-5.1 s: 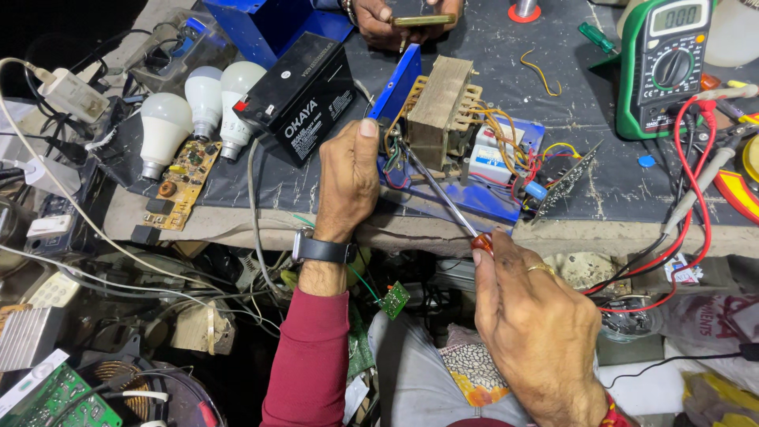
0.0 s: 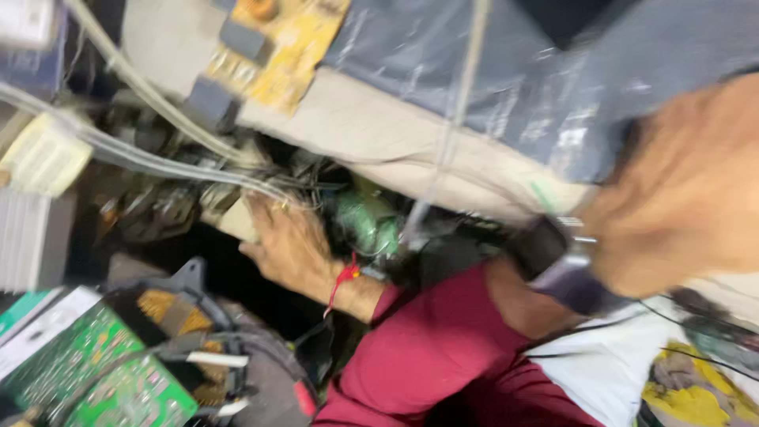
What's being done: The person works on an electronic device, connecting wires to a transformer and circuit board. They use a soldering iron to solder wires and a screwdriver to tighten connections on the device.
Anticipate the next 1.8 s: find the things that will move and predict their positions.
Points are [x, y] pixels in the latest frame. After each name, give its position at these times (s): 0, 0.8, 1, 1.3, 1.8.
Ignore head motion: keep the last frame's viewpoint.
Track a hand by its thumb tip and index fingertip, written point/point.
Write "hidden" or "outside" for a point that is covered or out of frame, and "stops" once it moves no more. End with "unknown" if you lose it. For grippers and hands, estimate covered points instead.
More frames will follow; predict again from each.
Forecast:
left hand: outside outside/[752, 46] outside outside/[734, 49] outside/[735, 49]
right hand: [247, 246]/[258, 189] outside outside [698, 187]/[732, 138] [676, 180]/[709, 123]

